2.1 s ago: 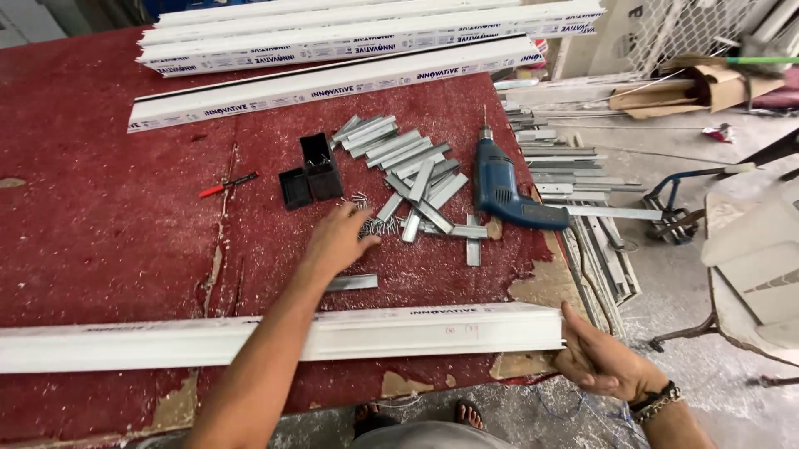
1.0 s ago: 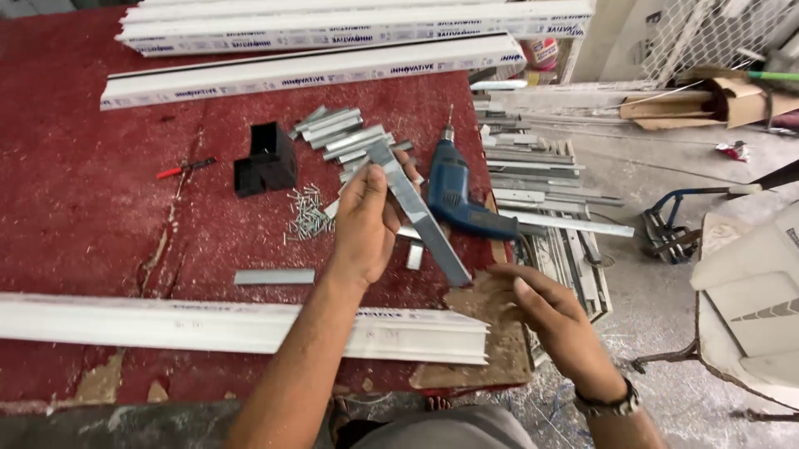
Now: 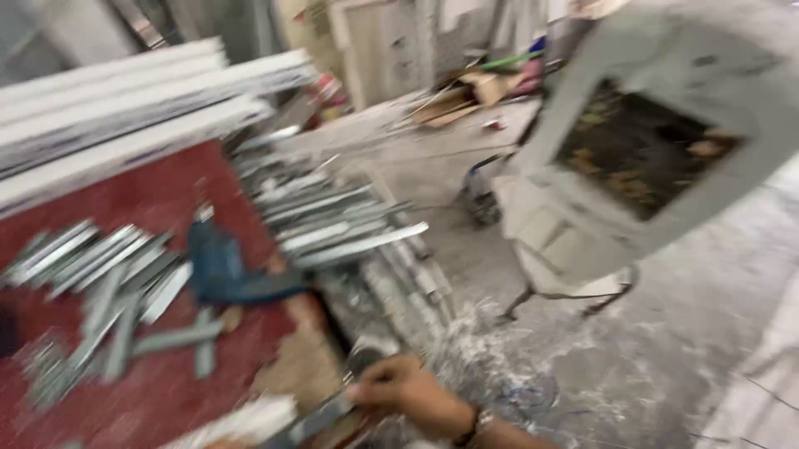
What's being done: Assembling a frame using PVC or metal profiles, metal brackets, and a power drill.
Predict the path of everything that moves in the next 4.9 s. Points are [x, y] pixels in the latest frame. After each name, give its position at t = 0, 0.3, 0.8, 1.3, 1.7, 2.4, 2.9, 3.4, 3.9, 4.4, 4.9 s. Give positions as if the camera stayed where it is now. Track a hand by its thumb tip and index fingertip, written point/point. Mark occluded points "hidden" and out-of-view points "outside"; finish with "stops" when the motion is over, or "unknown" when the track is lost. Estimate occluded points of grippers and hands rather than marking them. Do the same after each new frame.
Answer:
long grey metal strip: [312, 420] [322, 415] [330, 410] [314, 416] [309, 416] [304, 418] [296, 421] [342, 400] [384, 378] [358, 394] [341, 401]
right hand: [356, 390]/[357, 401] [380, 384]/[374, 392] [383, 379]/[374, 388] [362, 388]/[361, 372] [340, 406]/[339, 398] [334, 406]/[337, 399] [329, 410]/[329, 404] [382, 385]/[375, 387] [413, 368]/[406, 362] [380, 393]/[370, 386] [350, 405]/[342, 397]

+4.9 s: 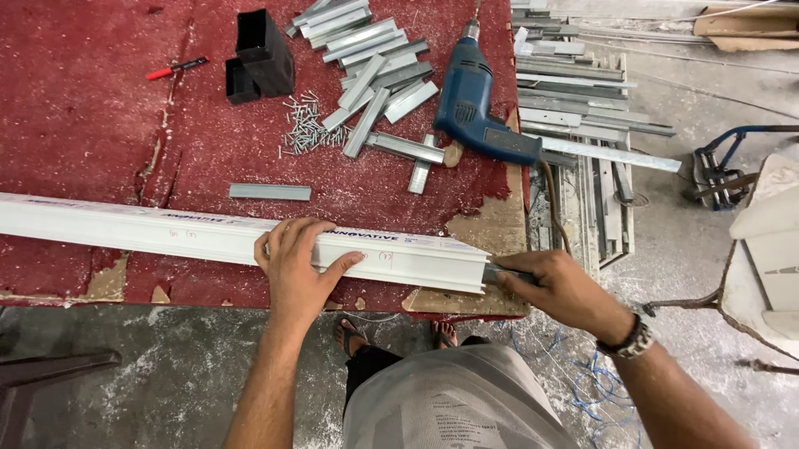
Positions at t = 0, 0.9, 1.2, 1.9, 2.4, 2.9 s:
white PVC profile with red handwritten marks: [212, 237] [212, 239] [189, 235] [199, 238] stops
blue power drill: [471, 102] [471, 102] [471, 102] [444, 88] [515, 160] [560, 365]
long grey metal strip: [497, 273] [504, 272] [623, 265] [377, 79] stops
left hand: [361, 261]/[330, 230] [357, 258]/[330, 229] [302, 205]/[293, 200] [301, 123]/[293, 115] [295, 115]/[300, 119] [392, 181]/[397, 181]
right hand: [505, 281]/[493, 270] [517, 276]/[506, 271] [654, 267]/[646, 267] [414, 139]/[460, 58] [493, 216]/[540, 129] [703, 445]/[695, 393]

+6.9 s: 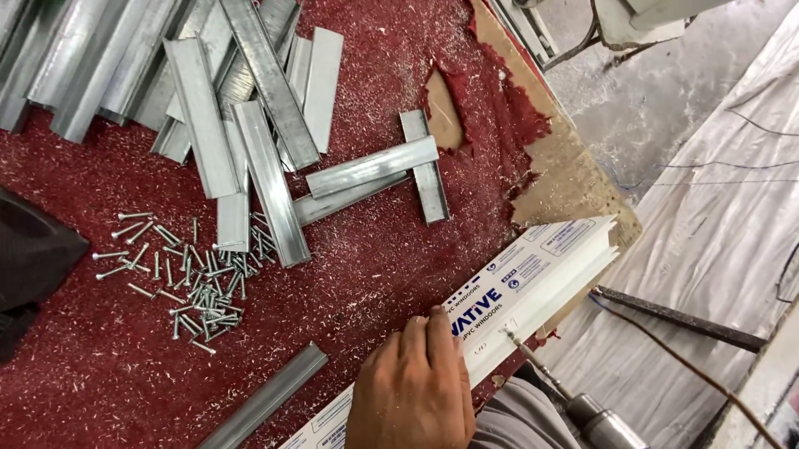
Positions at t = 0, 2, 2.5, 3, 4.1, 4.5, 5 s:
white PVC profile with red handwritten marks: [437, 355] outside outside outside outside outside outside
blue power drill: hidden hidden hidden outside [447, 71] stops
left hand: [453, 345]/[437, 315] [459, 367]/[435, 359] [464, 369]/[435, 357] [414, 354]/[414, 330] outside unknown

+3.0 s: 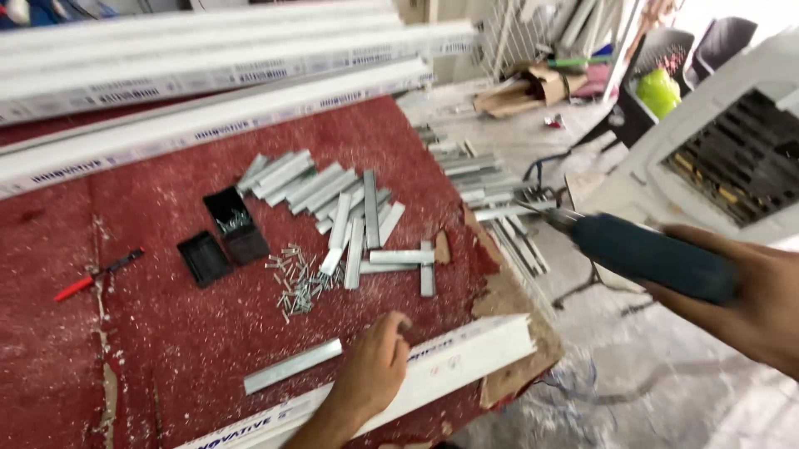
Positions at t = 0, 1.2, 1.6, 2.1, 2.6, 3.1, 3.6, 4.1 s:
white PVC profile with red handwritten marks: [318, 418] outside [587, 441] outside outside outside outside outside
blue power drill: [649, 257] [455, 207] stops
left hand: [405, 340]/[408, 331] outside/[189, 445] unknown
right hand: [634, 272]/[650, 213] [438, 412]/[421, 335] outside/[476, 421] [470, 433]/[466, 421] outside/[651, 409] [502, 441]/[508, 374] [518, 422]/[520, 372] [410, 368]/[397, 337]

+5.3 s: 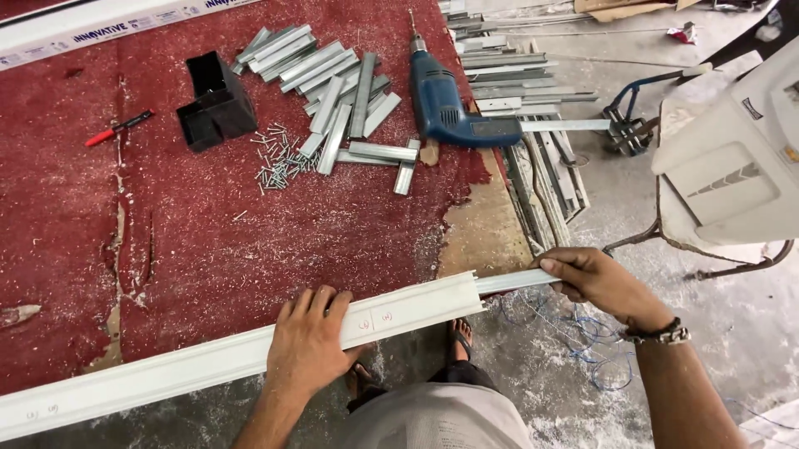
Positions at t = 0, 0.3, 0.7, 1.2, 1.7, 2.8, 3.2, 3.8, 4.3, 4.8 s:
white PVC profile with red handwritten marks: [231, 358] [228, 356] [229, 357] [225, 359] [196, 368] [174, 374] [174, 376] [204, 363] [172, 373] [225, 360]
long grey metal strip: [362, 95] [362, 95] [362, 95] [362, 95] [362, 95] [448, 302] [420, 310] stops
short galvanized metal channel: [518, 281] [496, 283] [491, 291] hidden hidden hidden hidden hidden hidden hidden
left hand: [369, 347]/[344, 291] [368, 349]/[344, 291] [368, 347]/[346, 291] [369, 349]/[346, 293] [371, 348]/[345, 289] [380, 352]/[354, 289] [383, 352]/[374, 307] [377, 350]/[378, 312] [374, 351]/[376, 314] [371, 353]/[369, 316]
right hand: [547, 265]/[533, 273] [517, 277]/[499, 271] [504, 288]/[496, 277] [499, 283]/[478, 270] [424, 178]/[425, 170] [464, 321]/[458, 281] [437, 327]/[440, 294] [490, 286]/[483, 281] [496, 284]/[487, 281] [486, 290]/[477, 285]

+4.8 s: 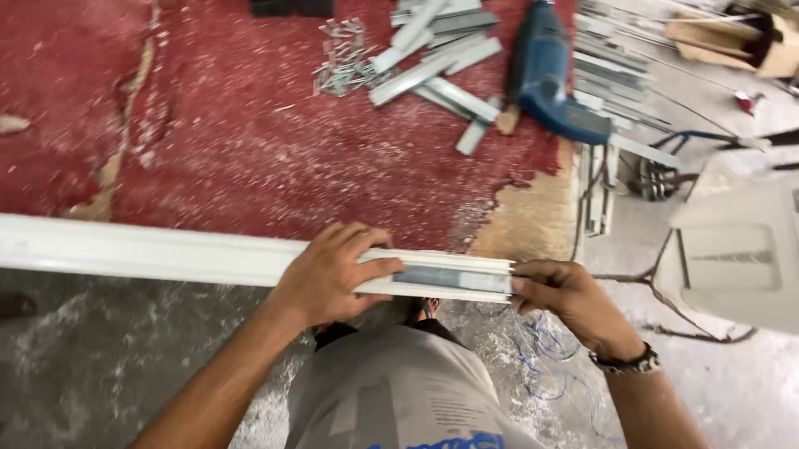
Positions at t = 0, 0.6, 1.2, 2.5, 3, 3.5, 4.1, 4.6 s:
white PVC profile with red handwritten marks: [237, 259] [258, 262] [259, 263] [253, 262] [260, 259] stops
long grey metal strip: [452, 278] [557, 287] [551, 289] [558, 290] [561, 287] [558, 286] [549, 283] [535, 282]
left hand: [388, 306]/[399, 269] [391, 306]/[395, 253] stops
right hand: [521, 284]/[509, 276] [619, 294]/[601, 283] [593, 296]/[575, 283] [607, 294]/[591, 287] [614, 293]/[599, 281] [605, 290]/[590, 278] [589, 289]/[574, 278] [557, 290]/[546, 275]

